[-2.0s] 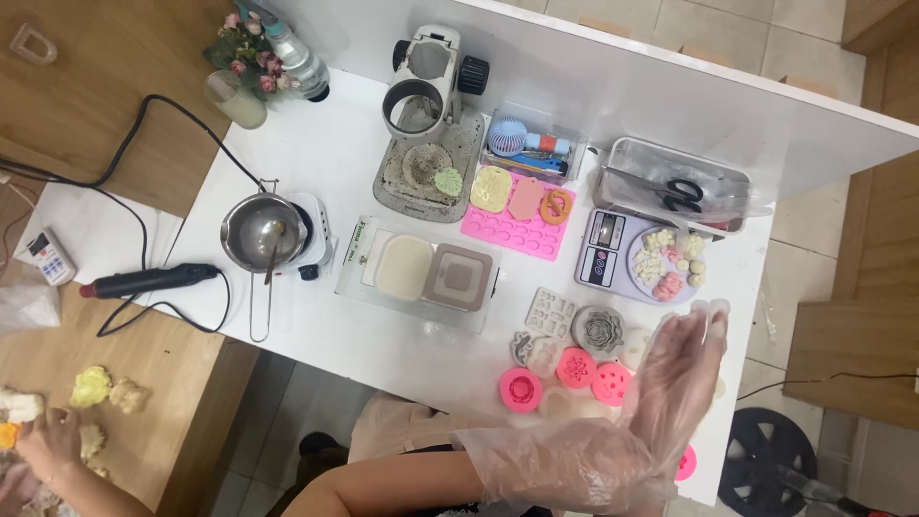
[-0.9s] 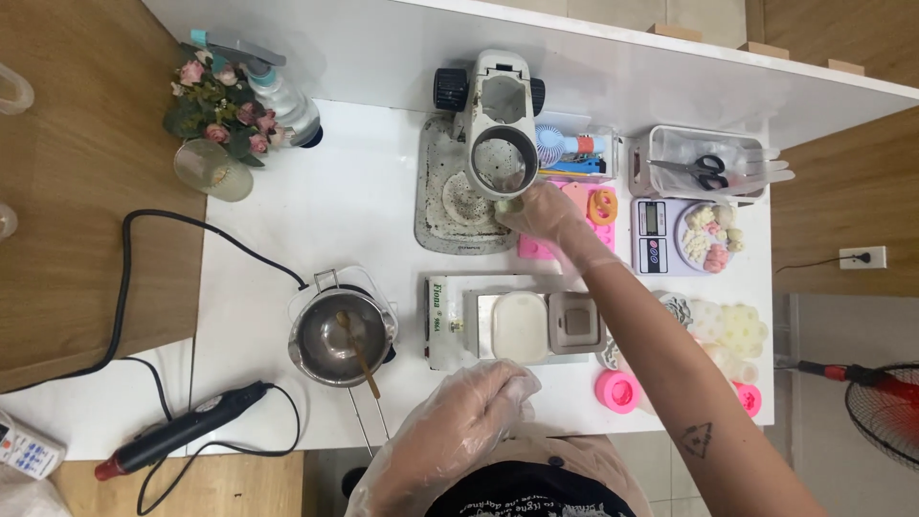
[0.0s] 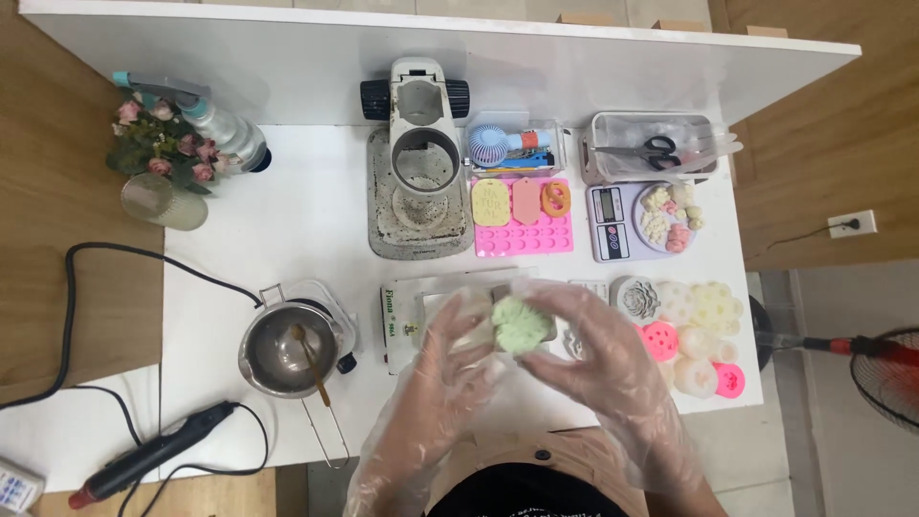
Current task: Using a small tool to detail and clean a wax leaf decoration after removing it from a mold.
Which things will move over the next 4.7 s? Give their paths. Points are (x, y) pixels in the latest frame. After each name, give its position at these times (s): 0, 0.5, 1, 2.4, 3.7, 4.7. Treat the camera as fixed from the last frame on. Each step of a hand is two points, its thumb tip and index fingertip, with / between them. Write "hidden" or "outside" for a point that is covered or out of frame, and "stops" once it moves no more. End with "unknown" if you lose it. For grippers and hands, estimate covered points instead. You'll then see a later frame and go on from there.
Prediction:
pale green wax leaf: (520, 325) (596, 338) (629, 339) (550, 287) (531, 267) (530, 274)
blue and pink mini fan: (504, 142) (504, 142) (504, 142) (550, 119) (508, 120) (514, 113)
left hand: (498, 368)/(467, 304) (605, 331)/(585, 305) (634, 325)/(608, 305) (546, 280)/(546, 267) (518, 250)/(525, 250) (518, 263)/(526, 257)
right hand: (525, 355)/(535, 293) (650, 368)/(662, 310) (655, 219)/(649, 193) (585, 140)/(591, 138) (527, 142)/(541, 131) (540, 162)/(532, 146)

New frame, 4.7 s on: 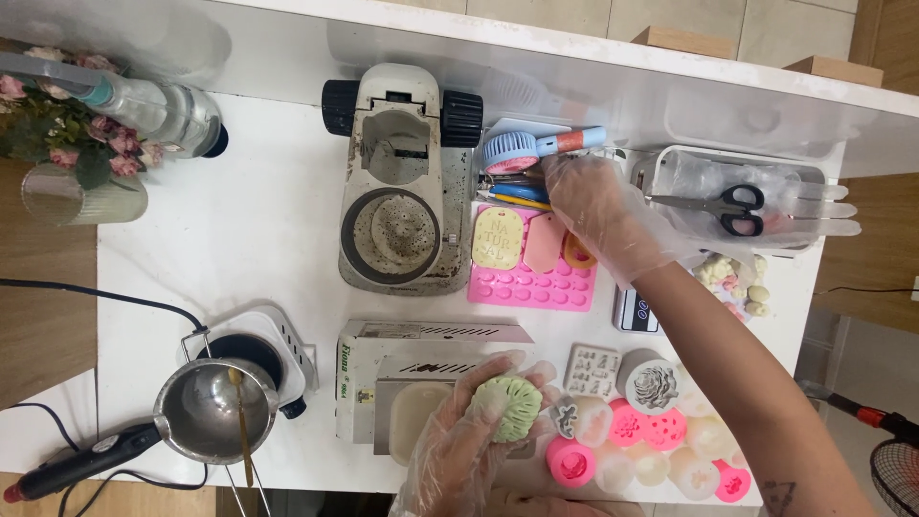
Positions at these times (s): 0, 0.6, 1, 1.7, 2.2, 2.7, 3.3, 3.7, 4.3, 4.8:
pale green wax leaf: (507, 406) (499, 413) (572, 409) outside outside outside outside outside outside outside
wooden-handled awl: hidden (582, 184) (749, 298) outside outside outside outside outside outside outside
left hand: (491, 397)/(511, 362) (531, 445)/(490, 356) (606, 446)/(563, 356) outside outside outside outside outside outside outside
right hand: (567, 190)/(562, 165) (590, 198)/(605, 183) (801, 306)/(774, 274) outside outside unknown

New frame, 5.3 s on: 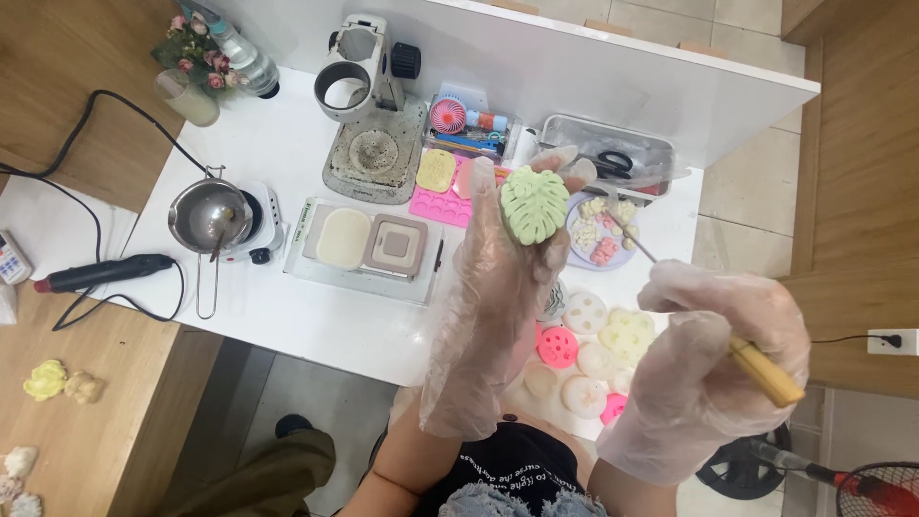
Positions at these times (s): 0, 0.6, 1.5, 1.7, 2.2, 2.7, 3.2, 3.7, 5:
pale green wax leaf: (533, 205) (554, 200) (541, 217) (548, 229) (550, 246) (552, 246) (554, 245) (524, 223) (489, 224)
wooden-handled awl: (696, 302) (763, 325) (771, 293) (715, 305) (654, 314) (651, 308) (648, 295) (611, 281) (558, 280)
left hand: (477, 169)/(560, 157) (563, 221)/(558, 155) (493, 187)/(574, 180) (503, 194)/(580, 193) (509, 200)/(587, 213) (509, 196)/(591, 211) (514, 194)/(591, 211) (493, 180)/(547, 177) (471, 199)/(510, 191)
right hand: (699, 312)/(669, 291) (801, 334)/(768, 321) (809, 307)/(798, 313) (776, 310)/(743, 308) (685, 325)/(680, 311) (674, 320)/(675, 305) (661, 300)/(661, 294) (588, 284)/(625, 274) (549, 295)/(574, 282)

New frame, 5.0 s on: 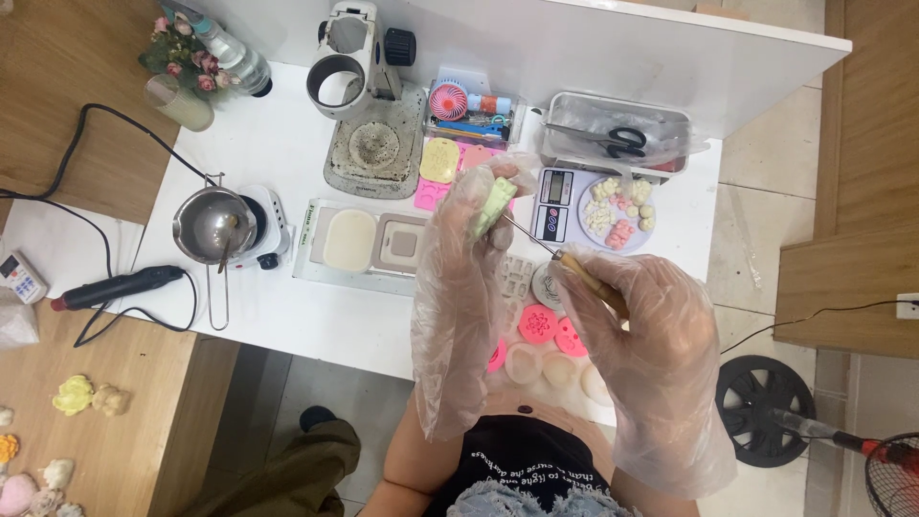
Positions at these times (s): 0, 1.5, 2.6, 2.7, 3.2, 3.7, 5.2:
pale green wax leaf: (492, 207) (503, 208) (510, 208) (511, 208) (516, 204) (549, 279) (494, 229)
left hand: (471, 181)/(513, 169) (484, 186)/(522, 171) (493, 184)/(527, 171) (492, 185)/(526, 171) (500, 184)/(537, 172) (597, 282)/(565, 220) (534, 234)/(483, 174)
right hand: (560, 279)/(586, 264) (560, 272)/(589, 264) (558, 270)/(584, 268) (557, 269)/(584, 268) (559, 267)/(587, 261) (595, 281)/(605, 271) (567, 243)/(560, 218)

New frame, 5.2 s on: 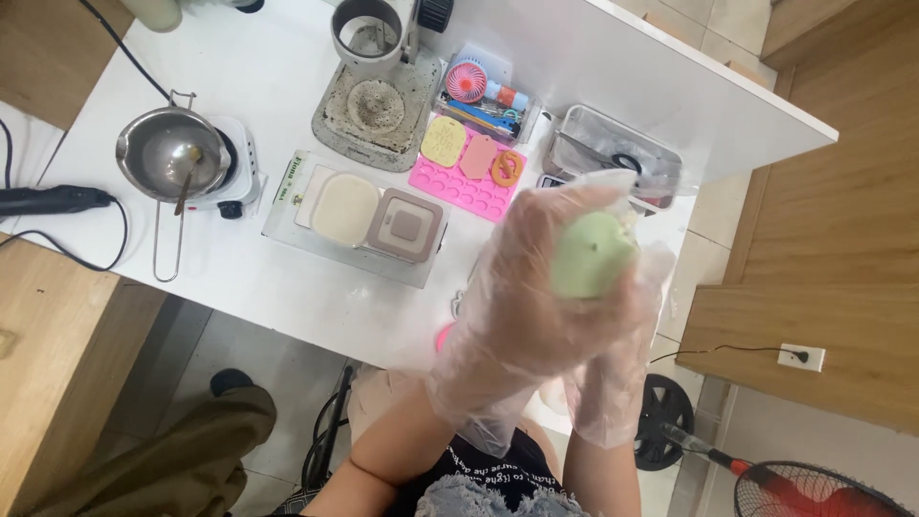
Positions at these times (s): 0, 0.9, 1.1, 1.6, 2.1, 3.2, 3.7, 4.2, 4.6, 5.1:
pale green wax leaf: (592, 256) (196, 146) (196, 137) (183, 140) (167, 121) (646, 299) (671, 305) (602, 286) (502, 243) (409, 211)
wooden-handled awl: hidden (154, 108) (158, 94) (189, 103) (276, 144) (678, 339) (695, 338) (612, 308) (536, 269) (459, 240)
left hand: (635, 273)/(598, 194) (133, 161)/(211, 128) (134, 178)/(214, 149) (105, 162)/(184, 122) (122, 103)/(176, 88) (646, 278)/(665, 269) (669, 278)/(690, 267) (603, 268)/(630, 246) (530, 241)/(545, 213) (463, 219)/(451, 201)
right hand: (610, 271)/(601, 241) (128, 121)/(155, 115) (133, 107)/(162, 102) (156, 107)/(194, 109) (274, 157)/(290, 145) (664, 351)/(703, 340) (687, 343)/(709, 340) (611, 322)/(631, 320) (539, 298)/(558, 287) (476, 282)/(500, 269)

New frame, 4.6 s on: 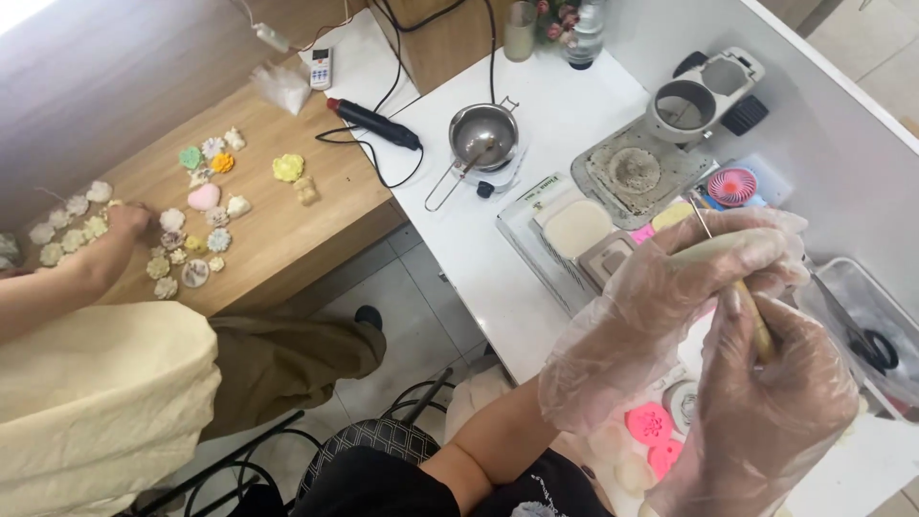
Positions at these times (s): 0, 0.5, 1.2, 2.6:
pale green wax leaf: (718, 248) (640, 200) (670, 243) (724, 246)
wooden-handled awl: (737, 284) (664, 244) (704, 312) (734, 296)
left hand: (752, 251)/(772, 244) (684, 224)/(683, 206) (683, 209)/(709, 221) (738, 216)/(752, 233)
right hand: (728, 308)/(748, 312) (659, 284)/(685, 287) (692, 321)/(723, 326) (718, 292)/(737, 299)

